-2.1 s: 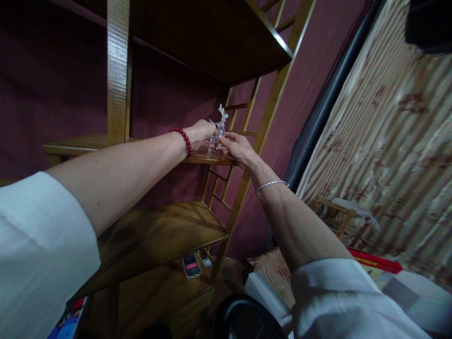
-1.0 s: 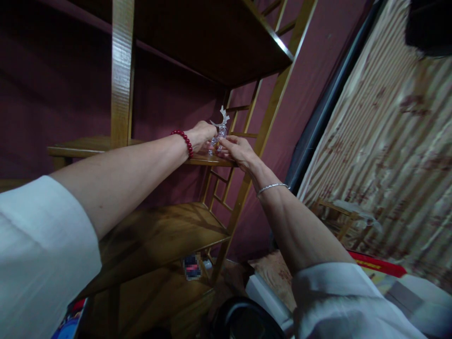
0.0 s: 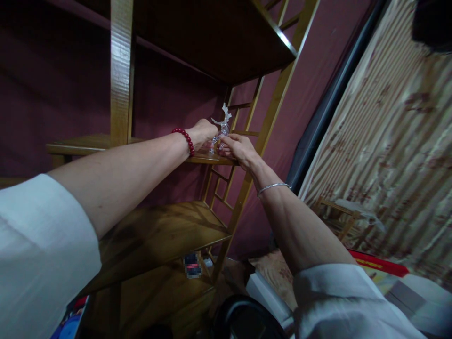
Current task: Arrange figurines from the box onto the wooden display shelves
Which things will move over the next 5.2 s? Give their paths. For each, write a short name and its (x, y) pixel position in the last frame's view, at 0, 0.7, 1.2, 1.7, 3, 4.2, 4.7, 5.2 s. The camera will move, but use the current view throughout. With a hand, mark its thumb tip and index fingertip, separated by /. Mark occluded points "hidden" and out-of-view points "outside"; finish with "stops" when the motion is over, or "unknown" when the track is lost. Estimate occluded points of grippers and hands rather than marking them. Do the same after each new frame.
left hand: (225, 135)/(225, 134) (219, 137)/(223, 136) (220, 135)/(220, 135) (223, 135)/(221, 138) (204, 180)/(216, 182) outside outside outside
right hand: (218, 135)/(220, 140) (217, 136)/(219, 140) (217, 136)/(219, 139) (230, 128)/(227, 139) (209, 178)/(206, 177) outside outside outside

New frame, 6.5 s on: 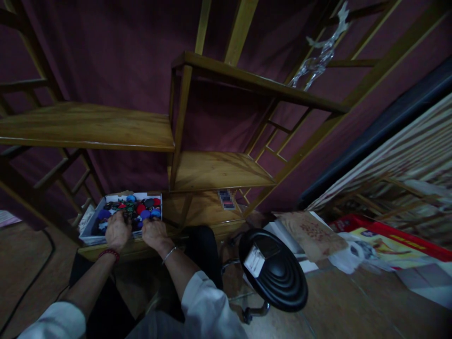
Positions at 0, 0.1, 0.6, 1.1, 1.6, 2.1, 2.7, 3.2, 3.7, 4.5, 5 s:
dark green leafy figurine: (129, 213) (130, 213) (130, 214) (128, 214) (129, 214) (131, 215) (136, 210) (130, 202) (135, 204) (132, 208) (129, 207)
left hand: (128, 217)/(125, 213) (129, 217)/(126, 213) (130, 216)/(126, 212) (128, 218)/(126, 212) (129, 218)/(127, 213) (129, 217)/(126, 213) (136, 214)/(127, 212) (126, 209)/(122, 208) (133, 212)/(130, 208) (139, 209)/(135, 217) (135, 207)/(135, 208)
right hand: (144, 228)/(144, 228) (144, 229)/(145, 228) (144, 228)/(145, 226) (144, 229)/(144, 228) (144, 230)/(144, 229) (143, 230)/(144, 228) (142, 228)/(142, 229) (138, 221)/(137, 222) (142, 204)/(136, 207) (141, 207)/(143, 205) (140, 209)/(145, 204)

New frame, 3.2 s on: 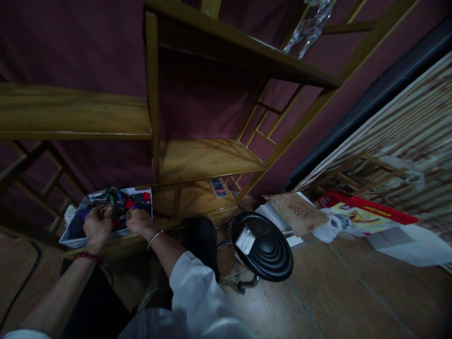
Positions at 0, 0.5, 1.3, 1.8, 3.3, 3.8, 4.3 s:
dark green leafy figurine: (109, 201) (118, 201) (117, 205) (115, 205) (118, 206) (122, 199) (124, 199)
left hand: (111, 208)/(106, 206) (118, 209)/(116, 206) (125, 206)/(122, 214) (121, 204)/(121, 205) (121, 207)/(114, 199) unknown
right hand: (127, 218)/(126, 219) (130, 200)/(123, 204) (128, 203)/(130, 201) (127, 206)/(132, 199) unknown

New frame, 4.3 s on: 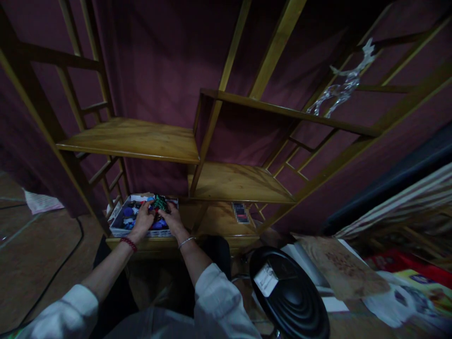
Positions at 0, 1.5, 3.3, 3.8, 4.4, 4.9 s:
dark green leafy figurine: (160, 205) (168, 213) (177, 227) (182, 236) (186, 242) (194, 243)
right hand: (159, 211)/(162, 203) (172, 214)/(169, 214) unknown

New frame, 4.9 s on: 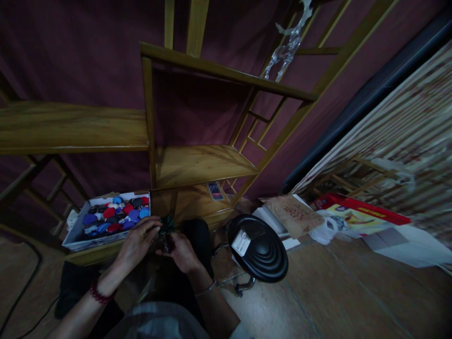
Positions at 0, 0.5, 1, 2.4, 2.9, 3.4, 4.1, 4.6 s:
dark green leafy figurine: (165, 233) (174, 233) (182, 231) (198, 219) (201, 213) (205, 206) (208, 205) (211, 203)
left hand: (159, 227)/(163, 227) (166, 229)/(171, 229) (174, 229)/(179, 220) (195, 220)/(197, 209) (202, 209)/(202, 207) (203, 204)/(205, 206) (205, 199)/(203, 210) (206, 200)/(204, 199)
right hand: (168, 231)/(165, 234) (185, 225)/(175, 228) (191, 227)/(182, 227) (211, 215)/(203, 216) (211, 217)/(207, 214) (210, 218)/(206, 210) (213, 215)/(209, 209) (215, 213)/(212, 215)

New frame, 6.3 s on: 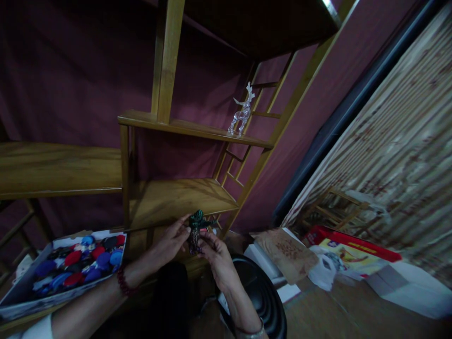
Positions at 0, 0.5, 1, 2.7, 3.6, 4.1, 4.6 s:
dark green leafy figurine: (197, 231) (184, 239) (168, 249) (155, 254) (159, 242) (157, 240) (165, 238)
left hand: (192, 228)/(192, 215) (182, 240)/(182, 227) (167, 249)/(170, 239) (154, 255)/(154, 254) (154, 247)/(165, 235) (154, 246)/(159, 240) (157, 247)/(164, 234)
right hand: (199, 240)/(198, 235) (185, 253)/(187, 248) (170, 266)/(175, 258) (155, 270)/(160, 263) (165, 254)/(168, 248) (163, 254)/(166, 247) (165, 252)/(170, 244)

